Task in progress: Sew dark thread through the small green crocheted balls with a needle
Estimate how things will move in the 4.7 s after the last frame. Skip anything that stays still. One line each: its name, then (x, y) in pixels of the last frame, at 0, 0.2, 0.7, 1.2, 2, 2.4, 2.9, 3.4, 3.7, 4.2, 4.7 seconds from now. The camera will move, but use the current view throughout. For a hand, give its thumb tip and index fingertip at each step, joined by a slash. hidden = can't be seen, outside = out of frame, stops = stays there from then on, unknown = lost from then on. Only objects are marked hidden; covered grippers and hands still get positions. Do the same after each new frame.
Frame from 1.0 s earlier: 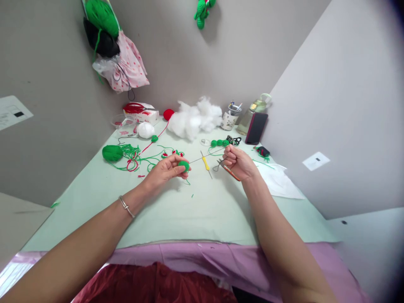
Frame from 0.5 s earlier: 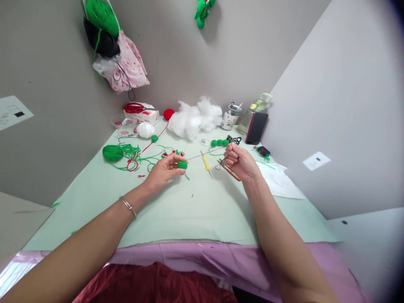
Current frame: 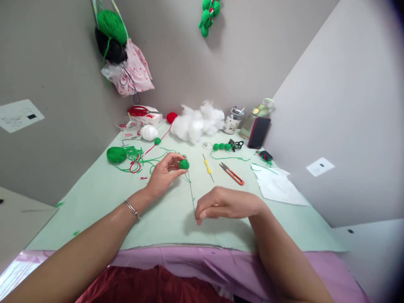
small green crocheted ball: (184, 165) (183, 162) (182, 163) (184, 163) (187, 167) (187, 169) (189, 173) (190, 176) (190, 175) (189, 174) (192, 178)
needle with dark thread: (196, 215) (194, 198) (198, 171) (191, 172) (190, 174) (190, 177) (195, 174) (248, 155) (240, 152) (215, 161) (220, 154)
left hand: (187, 170)/(183, 160) (187, 169)/(185, 158) (187, 168)/(186, 159) (188, 167)/(186, 159) (191, 171)/(188, 164) (191, 173)/(189, 165) (195, 180)/(194, 173) (193, 182)/(195, 175) (193, 180)/(194, 173) (192, 177)/(193, 172) (194, 183)/(196, 176)
right hand: (204, 216)/(201, 227) (198, 194)/(191, 201) (202, 169)/(197, 173) (193, 174)/(194, 177) (190, 174)/(192, 177) (189, 176)/(195, 175) (195, 174)/(196, 177) (255, 145)/(262, 151) (243, 147)/(241, 149) (220, 158)/(217, 166) (226, 150)/(223, 151)

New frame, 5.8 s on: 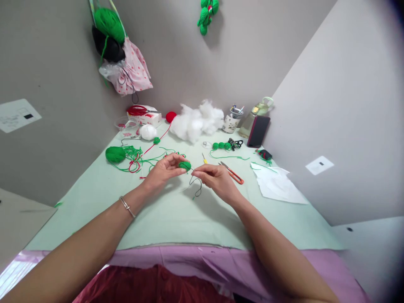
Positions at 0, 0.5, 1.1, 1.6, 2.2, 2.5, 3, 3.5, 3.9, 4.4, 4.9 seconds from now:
needle with dark thread: (191, 173) (189, 177) (189, 175) (190, 176) (193, 173) (234, 154) (210, 171) (216, 159) (213, 161) (198, 170) (198, 171)
left hand: (188, 170)/(186, 162) (188, 172)/(185, 164) (189, 172)/(185, 166) (189, 173)/(185, 165) (193, 178)/(193, 171) (191, 174)/(190, 171) (189, 171)/(192, 171) (186, 168)/(191, 167) (185, 166)/(192, 163) (186, 168)/(190, 165) (188, 170)/(189, 164)
right hand: (194, 173)/(193, 178) (190, 177)/(190, 184) (190, 176)/(191, 181) (190, 177)/(192, 181) (193, 172)/(196, 175) (242, 145)/(241, 151) (216, 160)/(212, 159) (216, 156)/(216, 160) (215, 157)/(213, 155) (202, 169)/(198, 172) (203, 171)/(199, 175)

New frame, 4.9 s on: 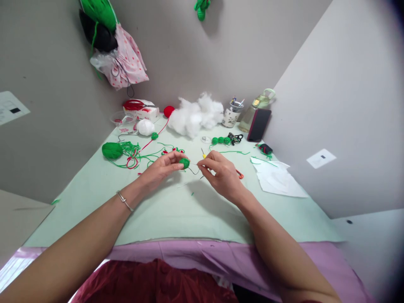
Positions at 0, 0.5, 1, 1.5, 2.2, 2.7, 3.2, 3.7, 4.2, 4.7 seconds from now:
small green crocheted ball: (184, 163) (185, 165) (190, 168) (187, 173) (184, 171) (166, 150) (176, 157) (187, 168) stops
needle with dark thread: (197, 166) (194, 167) (196, 168) (194, 171) (251, 162) (312, 153) (238, 144) (193, 173) (193, 173) (189, 171)
left hand: (186, 165)/(187, 159) (187, 170)/(186, 161) (189, 174)/(188, 166) (189, 176)/(177, 171) (194, 177)/(177, 173) (170, 155)/(158, 156) (181, 162)/(174, 148) (192, 175)/(192, 161) (191, 174)/(190, 165) (190, 171)/(187, 161)
right hand: (202, 165)/(198, 170) (198, 167)/(196, 169) (197, 167)/(196, 169) (195, 169)/(194, 172) (194, 173)/(187, 177) (335, 139)/(337, 148) (243, 143)/(240, 136) (191, 168)/(191, 172) (192, 170)/(192, 173) (191, 172)/(190, 177)

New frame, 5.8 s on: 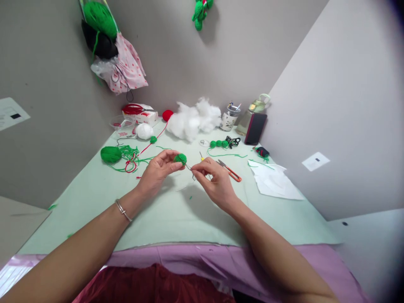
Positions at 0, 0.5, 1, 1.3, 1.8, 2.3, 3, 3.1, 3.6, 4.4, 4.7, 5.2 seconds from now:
small green crocheted ball: (181, 159) (181, 160) (184, 163) (184, 166) (183, 171) (183, 169) (186, 172) (185, 169) stops
needle with dark thread: (189, 168) (188, 170) (189, 170) (189, 171) (234, 156) (244, 153) (192, 173) (190, 175) (189, 175) (193, 170) stops
left hand: (182, 163)/(179, 156) (183, 165)/(178, 158) (187, 169)/(182, 160) (189, 173)/(184, 166) (183, 176)/(184, 170) (185, 175)/(185, 165) (189, 177)/(186, 167) (189, 175)/(185, 166) (187, 173)/(185, 166) (183, 167)/(186, 158) stops
right hand: (196, 171)/(192, 175) (193, 172)/(190, 176) (190, 170)/(192, 172) (190, 172)/(191, 172) (250, 143)/(248, 146) (260, 141)/(261, 140) (192, 172)/(194, 173) (190, 172)/(194, 174) (188, 174)/(190, 176) (197, 170)/(193, 172) stops

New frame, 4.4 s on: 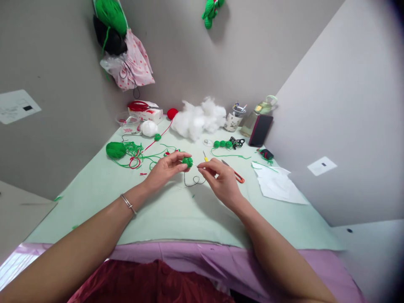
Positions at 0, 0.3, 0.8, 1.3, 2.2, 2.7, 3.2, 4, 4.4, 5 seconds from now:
small green crocheted ball: (187, 162) (188, 163) (188, 165) (188, 163) (187, 163) (187, 163) (188, 164) (190, 172) (189, 176) (190, 168)
needle with dark thread: (197, 168) (196, 169) (196, 171) (194, 171) (196, 170) (195, 170) (193, 170) (195, 172) (247, 147) (209, 164)
left hand: (188, 165)/(191, 157) (189, 167)/(190, 159) (189, 168)/(191, 160) (189, 167)/(191, 158) (189, 167)/(190, 159) (189, 168)/(189, 159) (189, 167)/(187, 161) (195, 177)/(194, 171) (191, 181)/(194, 175) (191, 173)/(190, 163)
right hand: (201, 169)/(198, 171) (201, 170)/(197, 173) (199, 171)/(197, 174) (199, 172)/(196, 175) (201, 171)/(199, 174) (200, 173)/(197, 175) (195, 172)/(194, 175) (198, 171)/(198, 175) (271, 136)/(268, 144) (213, 162)/(211, 164)

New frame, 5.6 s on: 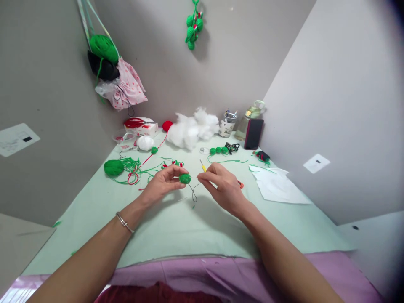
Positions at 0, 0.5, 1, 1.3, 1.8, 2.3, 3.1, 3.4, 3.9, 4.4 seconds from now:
small green crocheted ball: (185, 179) (187, 182) (189, 180) (188, 186) (188, 184) (189, 184) (189, 182) (192, 182) (201, 177) (197, 180)
needle with dark thread: (198, 179) (195, 182) (196, 178) (195, 183) (195, 180) (195, 181) (197, 187) (198, 189) (202, 188) (196, 189)
left hand: (187, 185)/(186, 175) (187, 190)/(186, 179) (190, 187)/(188, 173) (182, 173)/(184, 175) (184, 177)/(190, 170) (189, 187)/(191, 174) (193, 187)/(186, 180) (194, 187)/(184, 188) (193, 186)/(188, 193) (181, 174)/(176, 173)
right hand: (202, 178)/(198, 182) (199, 181)/(195, 182) (199, 177)/(198, 180) (197, 181)/(196, 184) (199, 179)/(197, 181) (197, 181)/(195, 183) (193, 186)/(191, 178) (192, 189)/(190, 177) (196, 183)/(196, 172) (193, 185)/(192, 177)

